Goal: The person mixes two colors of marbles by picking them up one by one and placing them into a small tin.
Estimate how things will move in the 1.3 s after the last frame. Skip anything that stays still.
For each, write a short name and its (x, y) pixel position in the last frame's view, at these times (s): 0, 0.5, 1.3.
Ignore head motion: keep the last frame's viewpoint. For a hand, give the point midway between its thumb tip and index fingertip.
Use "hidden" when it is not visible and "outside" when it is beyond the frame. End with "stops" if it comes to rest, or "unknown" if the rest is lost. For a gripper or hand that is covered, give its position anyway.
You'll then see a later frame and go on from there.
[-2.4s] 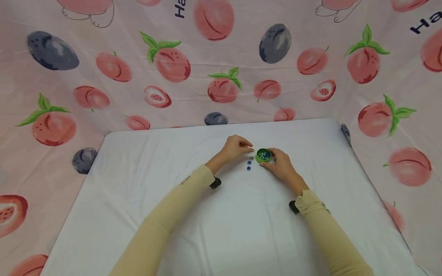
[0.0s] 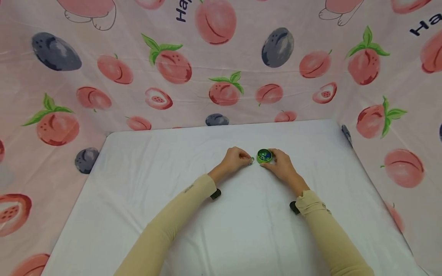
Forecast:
blue glass marble: (251, 163) (251, 162) (262, 155)
left hand: (244, 159) (244, 161) (253, 154)

